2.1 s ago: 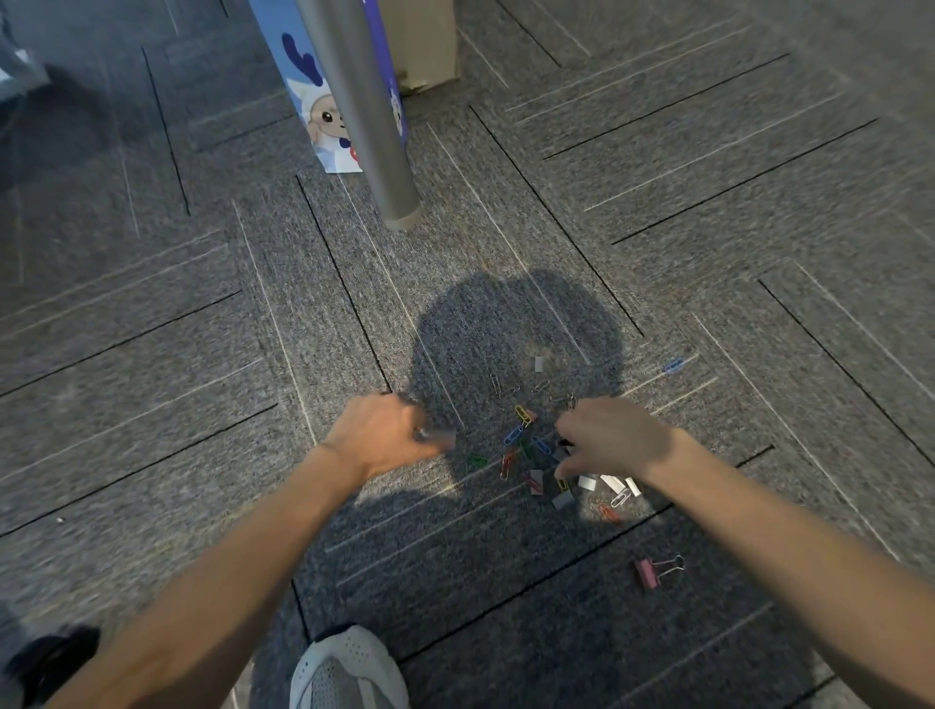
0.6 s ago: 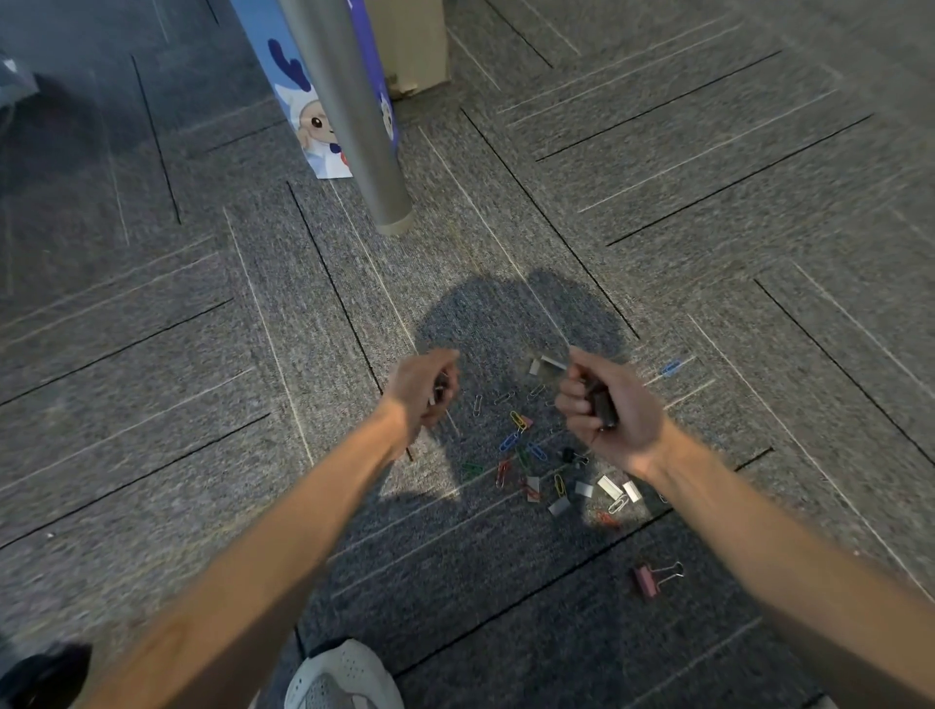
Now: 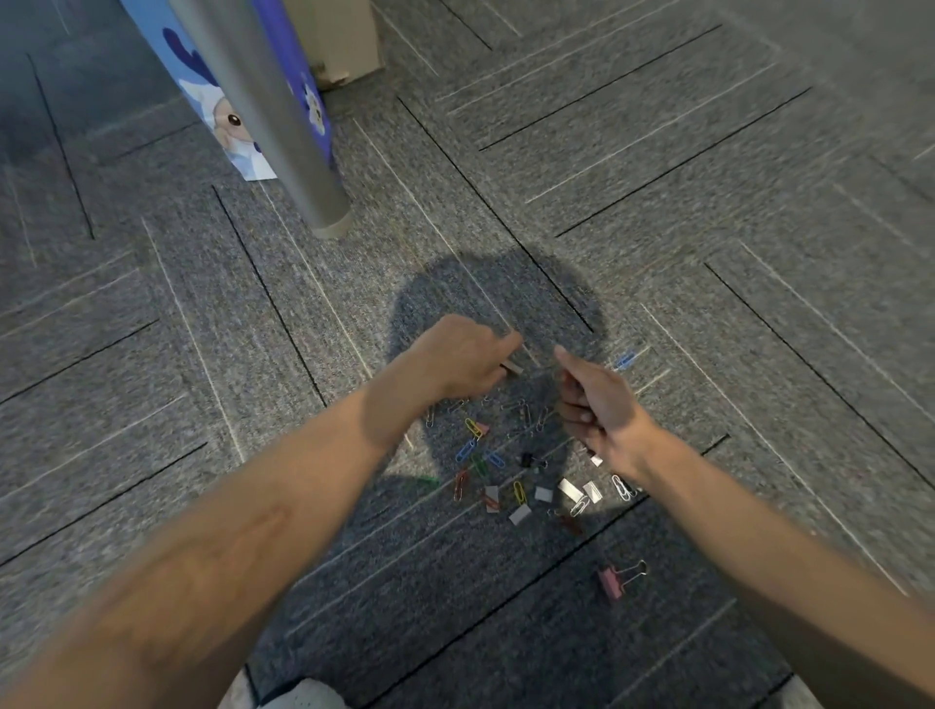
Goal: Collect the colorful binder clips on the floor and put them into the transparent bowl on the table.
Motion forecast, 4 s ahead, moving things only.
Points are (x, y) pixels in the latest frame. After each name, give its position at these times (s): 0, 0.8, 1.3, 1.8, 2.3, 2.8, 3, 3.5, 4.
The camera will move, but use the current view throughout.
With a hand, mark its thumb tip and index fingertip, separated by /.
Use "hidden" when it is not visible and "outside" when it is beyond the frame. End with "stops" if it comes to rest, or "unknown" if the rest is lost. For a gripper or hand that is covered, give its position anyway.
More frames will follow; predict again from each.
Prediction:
handful of small metal clips: (401, 383) (431, 344) hidden hidden hidden hidden hidden hidden hidden
left hand: (509, 357)/(499, 339) (438, 299)/(450, 336) unknown
right hand: (556, 355)/(583, 388) (528, 324)/(541, 360) unknown

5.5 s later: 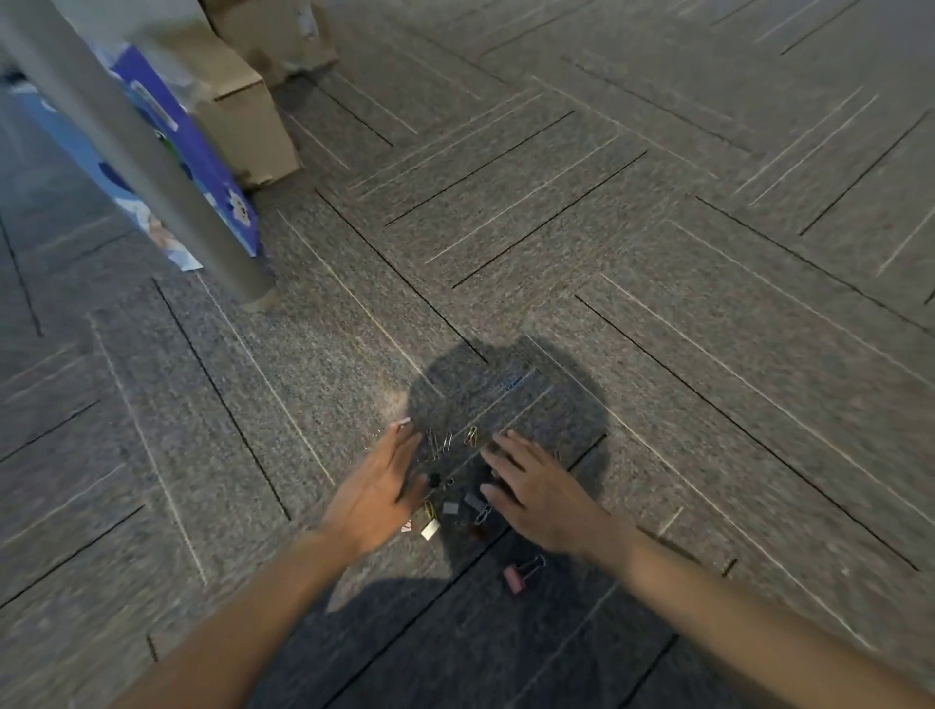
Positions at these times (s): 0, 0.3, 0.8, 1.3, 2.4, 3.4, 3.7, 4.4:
pink binder clip: (514, 579) (514, 579) (514, 579) (514, 579) (498, 502) (482, 493) (482, 493) hidden
pile of colorful clips and staples: (454, 494) (454, 497) (459, 489) (436, 496) (485, 482) (473, 489) (473, 489) (450, 487)
left hand: (429, 474)/(420, 430) (416, 483)/(423, 458) (429, 470)/(433, 432) (399, 492)/(400, 448) (493, 510)/(466, 448) (435, 498)/(442, 479) (459, 552)/(426, 452) (454, 503)/(438, 459)
right hand: (483, 484)/(483, 446) (491, 497)/(488, 449) (490, 461)/(497, 413) (467, 463)/(468, 423) (510, 523)/(494, 458) (562, 504)/(556, 476) (528, 533)/(556, 461) (458, 503)/(472, 466)

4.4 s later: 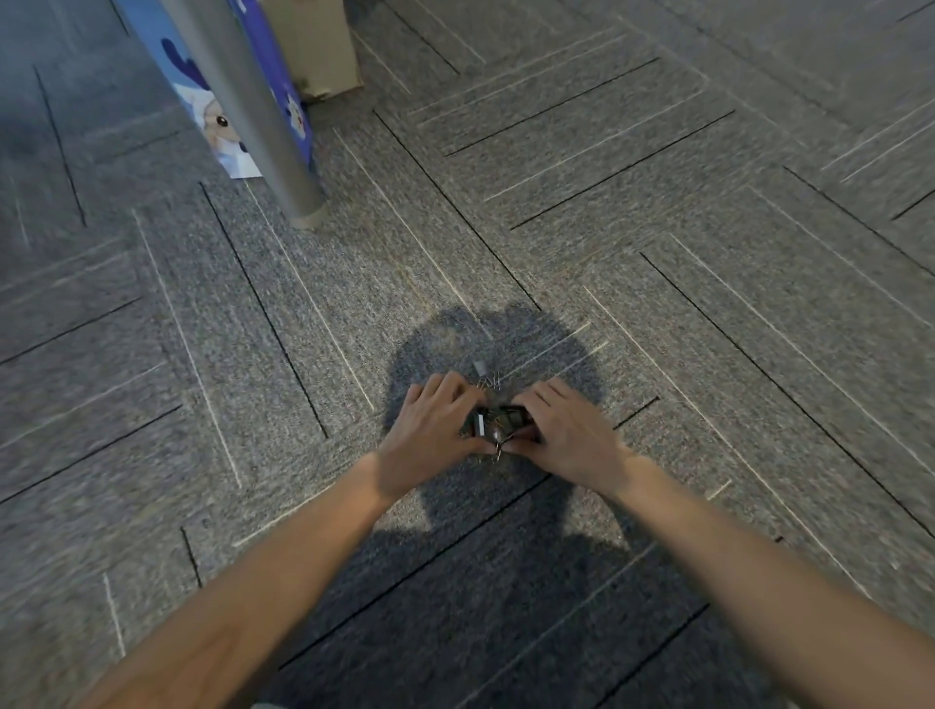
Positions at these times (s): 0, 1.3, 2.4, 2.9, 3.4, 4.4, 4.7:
pile of colorful clips and staples: (500, 424) (477, 417) stops
handful of dark clips and staples: hidden (445, 401) hidden (382, 359) (374, 379) (409, 353) (381, 376)
handful of mixed binder clips: hidden (571, 412) hidden (521, 391) (529, 388) (547, 383) (527, 384)
left hand: (495, 443)/(483, 399) (444, 362)/(444, 390) (410, 359)/(383, 349) (384, 346)/(389, 358) (383, 341)/(392, 357) (410, 336)/(424, 355) (386, 333)/(382, 364)
right hand: (501, 443)/(516, 410) (567, 377)/(562, 388) (458, 370)/(510, 393) (502, 347)/(506, 368) (432, 435)/(482, 431) (524, 372)/(537, 376) (506, 355)/(501, 362)

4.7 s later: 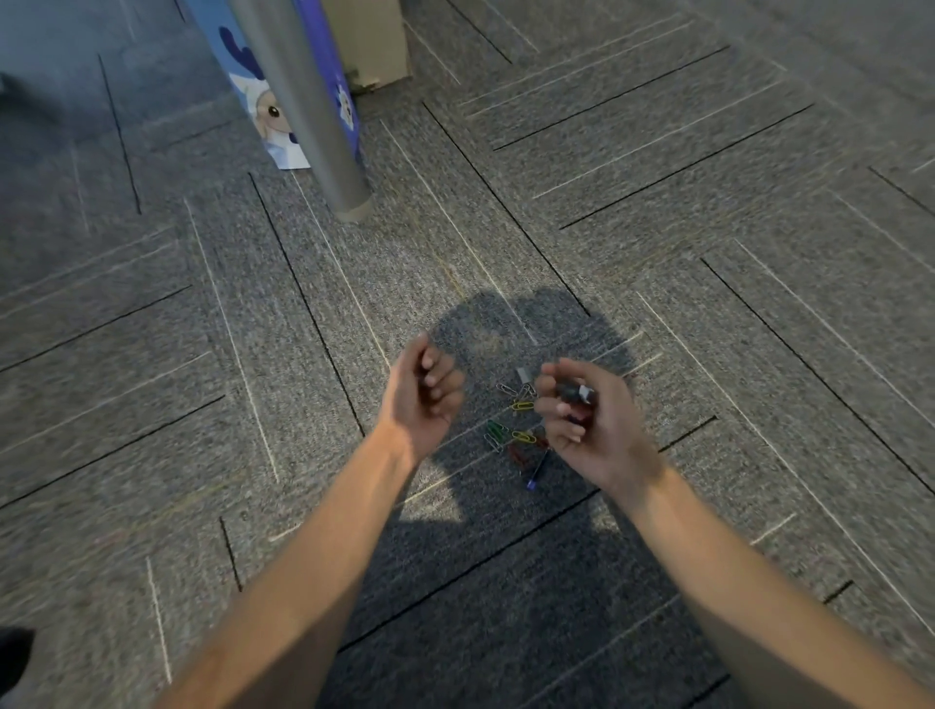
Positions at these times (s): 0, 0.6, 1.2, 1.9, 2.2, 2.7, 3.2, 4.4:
handful of dark clips and staples: (424, 380) (429, 370) (434, 359) (323, 180) hidden hidden hidden hidden
handful of mixed binder clips: (577, 398) (583, 378) (588, 359) (537, 167) outside hidden hidden hidden
left hand: (430, 336)/(426, 368) (442, 357)/(408, 365) (449, 338)/(449, 358) (339, 145)/(317, 166) unknown
right hand: (556, 365)/(550, 372) (509, 369)/(537, 360) (565, 330)/(563, 345) (482, 126)/(504, 153) unknown

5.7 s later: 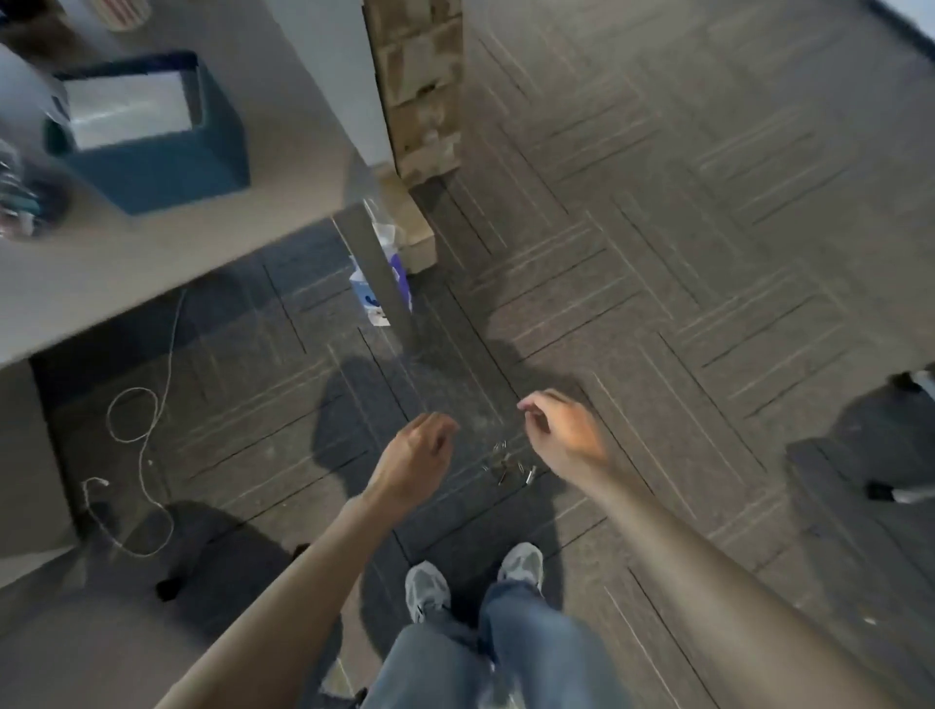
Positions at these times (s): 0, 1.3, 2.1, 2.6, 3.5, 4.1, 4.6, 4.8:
left hand: (443, 432)/(457, 427) (490, 463)/(489, 444) (495, 479)/(492, 451) (499, 468)/(494, 452) (492, 468)/(494, 448) (492, 460)/(493, 458) (489, 454)/(493, 451) (486, 450)/(491, 448)
right hand: (530, 410)/(518, 408) (502, 472)/(496, 446) (509, 469)/(495, 449) (502, 467)/(499, 457) (519, 442)/(513, 447) (529, 441)/(529, 450) (519, 440)/(518, 448) (519, 439)/(519, 447)

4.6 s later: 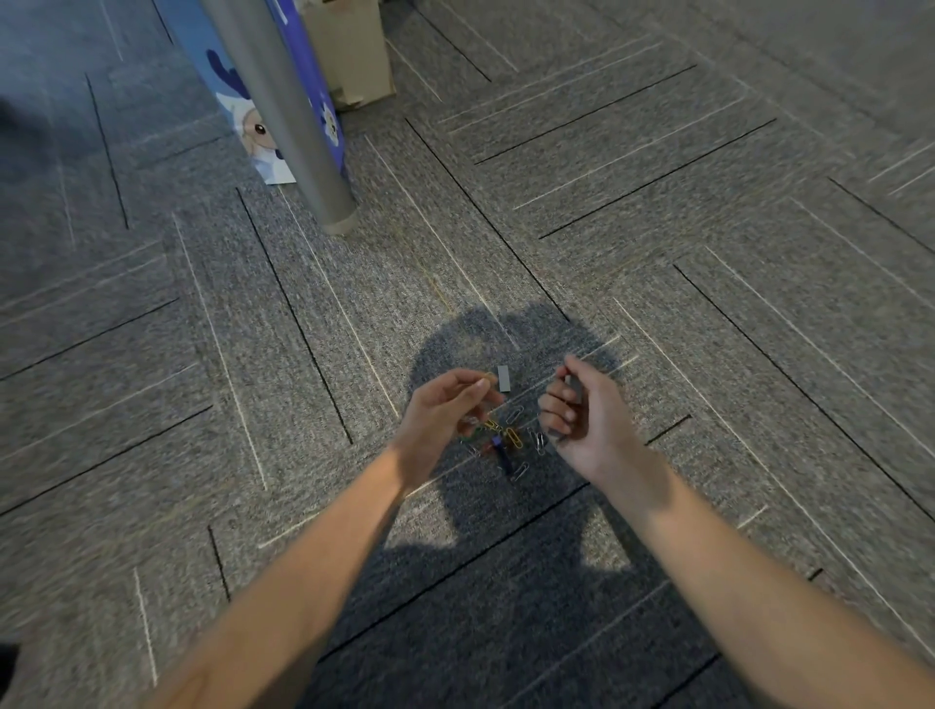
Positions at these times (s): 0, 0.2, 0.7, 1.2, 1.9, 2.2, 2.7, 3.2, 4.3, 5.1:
small bunch of paper clips and staples: (573, 393) (575, 388) (573, 390) (571, 398) (574, 396) (572, 400) (568, 422) hidden hidden hidden
left hand: (483, 390)/(496, 389) (475, 385)/(489, 382) (426, 347)/(434, 383) (470, 446)/(453, 431) (486, 421)/(479, 413) (482, 418)/(474, 416) (458, 378)/(460, 388) (487, 415)/(478, 399) (486, 388)/(504, 406) (524, 422)/(514, 409)
right hand: (562, 360)/(561, 377) (563, 357)/(562, 374) (559, 358)/(565, 377) (560, 369)/(561, 388) (563, 371)/(566, 391) (559, 375)/(562, 395) (573, 373)/(576, 402) (515, 429)/(535, 408) (552, 387)/(561, 424) (547, 443)/(562, 437)

